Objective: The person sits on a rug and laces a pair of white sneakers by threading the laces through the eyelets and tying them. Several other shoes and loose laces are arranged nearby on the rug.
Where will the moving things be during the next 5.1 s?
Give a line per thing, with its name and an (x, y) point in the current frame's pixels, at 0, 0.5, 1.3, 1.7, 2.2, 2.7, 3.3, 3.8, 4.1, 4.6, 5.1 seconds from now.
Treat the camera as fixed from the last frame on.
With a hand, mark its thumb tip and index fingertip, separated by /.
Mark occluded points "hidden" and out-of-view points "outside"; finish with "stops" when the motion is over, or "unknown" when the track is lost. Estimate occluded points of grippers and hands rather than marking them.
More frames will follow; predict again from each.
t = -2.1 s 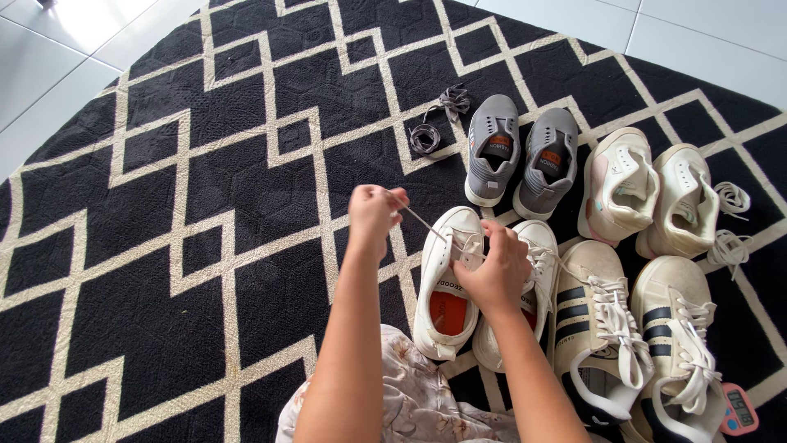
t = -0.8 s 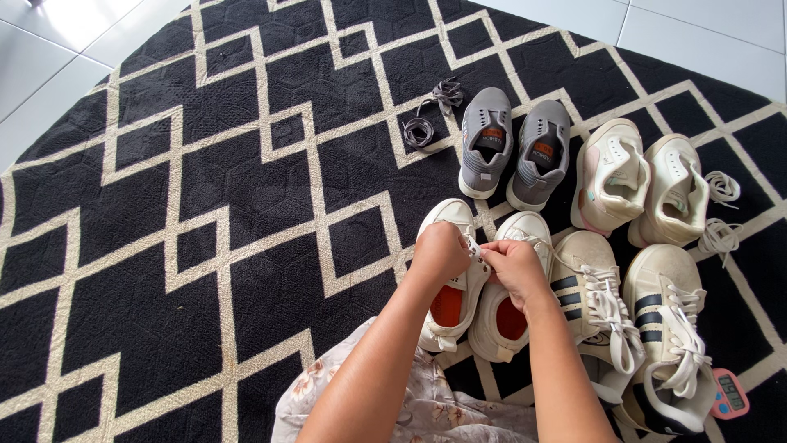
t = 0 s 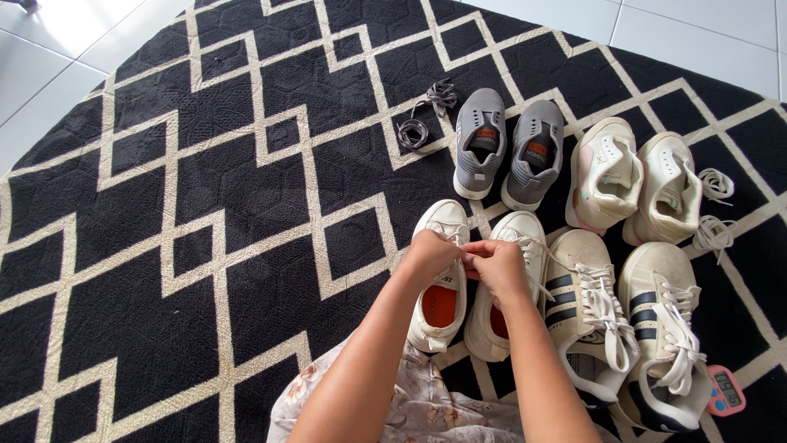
white shoelace: (460, 244) (460, 242) (497, 245) (492, 254) (493, 251) (493, 249) (490, 226) (497, 221) (488, 227) (484, 243) (474, 246)
left hand: (459, 252)/(455, 252) (456, 251)/(453, 248) (427, 242)/(433, 218) (450, 275)/(456, 233) (447, 281)/(442, 232) (446, 268)/(439, 236) (499, 215)/(507, 205) (504, 221)/(498, 227) (489, 229)/(492, 213) (496, 213)/(490, 213) (481, 210)/(474, 229)
right hand: (464, 253)/(461, 248) (464, 244)/(464, 246) (571, 223)/(568, 224) (545, 236)/(543, 233) (538, 247)/(537, 249) (567, 235)/(554, 235) (498, 237)/(493, 222) (506, 210)/(518, 188) (502, 209)/(498, 215) (492, 220)/(486, 223) (479, 226)/(478, 227)

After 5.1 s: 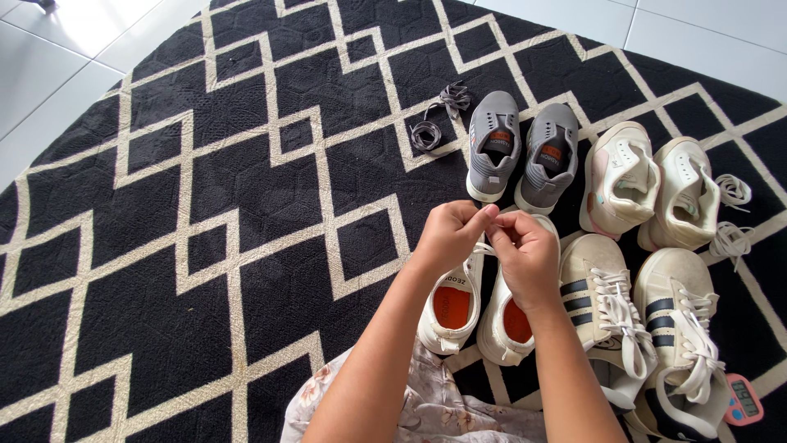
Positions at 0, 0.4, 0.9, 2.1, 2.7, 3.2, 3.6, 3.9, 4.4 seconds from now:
white shoelace: (484, 246) (461, 245) (446, 236) (444, 235) (430, 235) (391, 229) (454, 234) (465, 242) (465, 246)
left hand: (492, 211)/(484, 230) (447, 273)/(441, 240) (430, 243)/(440, 240) (434, 241)/(435, 238) (406, 228)/(414, 231) (314, 207)/(319, 205) (433, 230)/(438, 220) (460, 249)/(463, 247) (464, 253)/(461, 250)
right hand: (490, 226)/(488, 227) (470, 239)/(466, 242) (454, 238)/(451, 240) (448, 239)/(445, 242) (435, 276)/(458, 241) (465, 266)/(469, 268) (474, 264)/(471, 257) stops

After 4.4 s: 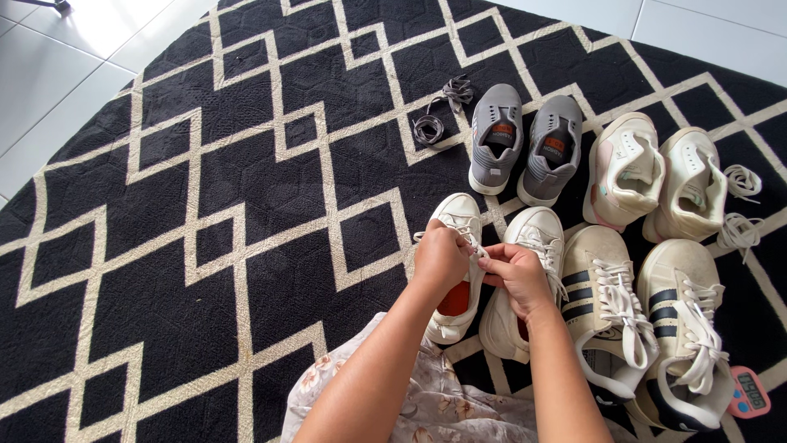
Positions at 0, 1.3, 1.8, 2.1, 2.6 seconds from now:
white shoelace: (469, 241) (501, 249) (501, 254) (494, 250) (493, 251)
left hand: (468, 248)/(465, 246) (446, 260)/(431, 216) (448, 262)/(436, 226) (445, 261)/(438, 227) (446, 257)/(447, 248)
right hand: (483, 258)/(481, 253) (587, 233)/(583, 235) (520, 246)/(533, 231) (535, 234)/(538, 236) (541, 229)/(540, 225)

